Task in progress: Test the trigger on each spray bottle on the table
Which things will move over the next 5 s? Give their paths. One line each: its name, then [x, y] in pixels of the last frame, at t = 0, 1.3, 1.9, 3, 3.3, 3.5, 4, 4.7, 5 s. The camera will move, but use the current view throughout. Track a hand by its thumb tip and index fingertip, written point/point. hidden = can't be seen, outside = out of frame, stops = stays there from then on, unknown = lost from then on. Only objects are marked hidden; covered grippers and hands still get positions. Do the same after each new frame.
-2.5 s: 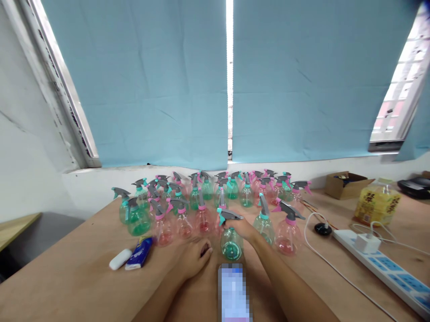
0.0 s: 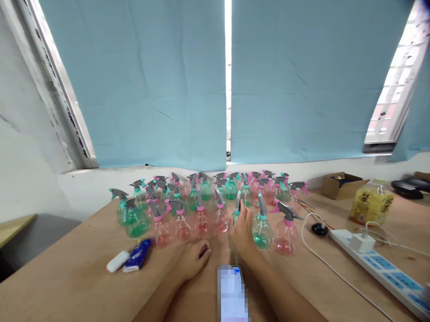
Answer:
green spray bottle: [238, 222] [240, 209] stops
green spray bottle: [262, 227] hidden [258, 226] [234, 241] [230, 241] stops
right hand: [234, 218]/[240, 201] [253, 204]/[249, 196] [259, 212]/[257, 212] [230, 222]/[228, 217] [223, 229]/[215, 223] stops

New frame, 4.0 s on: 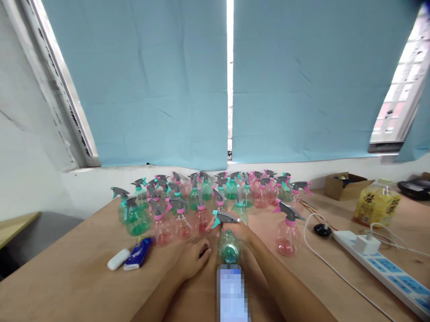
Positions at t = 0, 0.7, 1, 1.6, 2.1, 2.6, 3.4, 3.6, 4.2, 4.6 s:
green spray bottle: [229, 241] [229, 241] [229, 241] [228, 242] [228, 242] [225, 241] [254, 227] [254, 225] [254, 218] [255, 214]
right hand: [222, 229]/[216, 228] [221, 228]/[214, 226] [222, 227]/[215, 225] [223, 227]/[214, 227] [222, 228]/[214, 226] [220, 224]/[217, 221] [252, 219]/[257, 206] [252, 217]/[256, 205] [251, 222]/[261, 206] [254, 219]/[262, 204]

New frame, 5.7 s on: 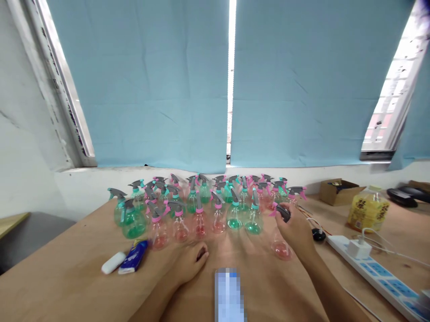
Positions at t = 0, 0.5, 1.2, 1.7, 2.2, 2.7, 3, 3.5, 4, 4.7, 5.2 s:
pink spray bottle: [282, 236] [237, 243] [230, 243] [230, 243] [229, 243] [229, 243] [229, 243] [229, 243] [234, 238] [272, 229] [272, 228]
left hand: [207, 253]/[206, 257] [206, 254]/[206, 257] [206, 254]/[206, 257] [207, 254]/[206, 257] [206, 254]/[206, 258] [207, 254]/[206, 258] [207, 254]/[206, 257] [206, 254]/[206, 257] [204, 248]/[204, 250] [163, 224]/[137, 214] [165, 228]/[150, 221]
right hand: [277, 212]/[280, 204] [233, 221]/[234, 212] [227, 229]/[218, 228] [227, 230]/[218, 229] [225, 229]/[217, 228] [225, 229]/[215, 227] [225, 228]/[218, 228] [224, 228]/[218, 228] [231, 223]/[228, 219] [266, 218]/[276, 204] [268, 221]/[283, 209]

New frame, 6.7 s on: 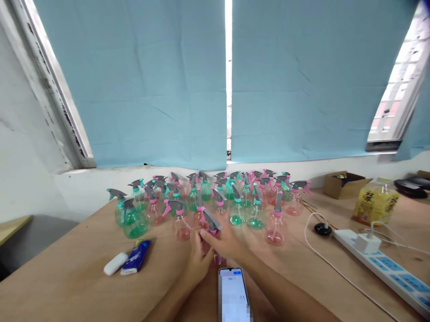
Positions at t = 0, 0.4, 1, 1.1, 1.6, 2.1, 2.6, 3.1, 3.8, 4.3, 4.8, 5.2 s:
pink spray bottle: [216, 240] [226, 241] [229, 242] [228, 242] [229, 243] [228, 242] [228, 242] [206, 245] [159, 238] [161, 235] stops
pink spray bottle: [181, 223] [181, 223] [181, 223] [181, 223] [181, 223] [181, 223] [181, 223] [181, 223] [180, 222] [195, 225] [226, 234] [230, 238]
left hand: [214, 241]/[208, 236] [215, 241]/[210, 252] [213, 243]/[212, 251] [213, 243]/[212, 252] [214, 244]/[212, 252] [214, 244]/[212, 253] [214, 245]/[214, 250] [214, 255]/[208, 231] [167, 243]/[158, 227] [166, 237]/[156, 224] unknown
right hand: [204, 234]/[203, 218] [220, 229]/[213, 224] [224, 230]/[219, 228] [225, 230]/[220, 229] [224, 230]/[219, 229] [224, 230]/[216, 227] [221, 227]/[218, 225] [207, 229]/[204, 219] [175, 213]/[176, 202] [200, 209]/[202, 211] [222, 212]/[221, 210] [221, 222]/[216, 218]

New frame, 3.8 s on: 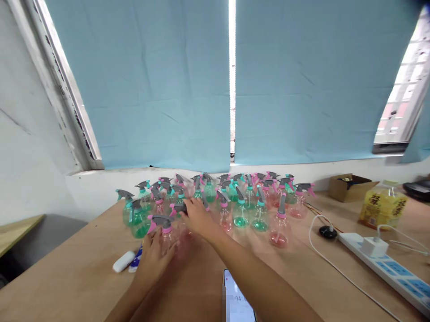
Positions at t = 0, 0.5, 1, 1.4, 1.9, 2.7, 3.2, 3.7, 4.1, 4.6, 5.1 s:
pink spray bottle: [186, 223] [201, 225] [231, 234] [235, 239] [237, 242] [236, 243] [236, 242] [236, 243] [236, 243] [227, 244] [201, 244]
right hand: [181, 213]/[182, 203] [205, 210]/[207, 212] [227, 213]/[226, 211] [226, 223]/[221, 219] [230, 229]/[223, 228] [231, 230]/[221, 226] [229, 230]/[221, 228] [229, 229]/[220, 226] [229, 230]/[223, 229] [222, 227]/[217, 223] [213, 228]/[203, 214]

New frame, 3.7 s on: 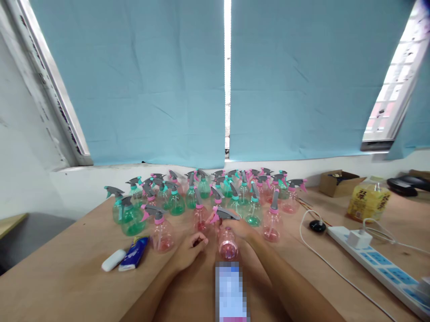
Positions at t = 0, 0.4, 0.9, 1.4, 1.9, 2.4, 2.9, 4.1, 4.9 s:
pink spray bottle: [228, 239] [228, 239] [218, 240] [193, 241] [190, 238] [187, 232] [185, 225] stops
pink spray bottle: [200, 216] [200, 216] [200, 216] [200, 216] [199, 210] [217, 219] [228, 233] [227, 238] [227, 239]
left hand: [208, 240]/[205, 248] [208, 240]/[205, 249] [206, 245]/[205, 230] [198, 252]/[191, 225] [194, 248]/[184, 225] [194, 240]/[184, 222] [189, 237]/[183, 231] [208, 237]/[207, 246] [208, 238]/[207, 248]
right hand: [222, 225]/[213, 223] [222, 226]/[215, 225] [214, 223]/[210, 219] [206, 225]/[195, 210] [197, 215]/[191, 208] [213, 213]/[212, 212] [219, 218]/[223, 207] [221, 225]/[214, 222] [222, 225]/[212, 218]

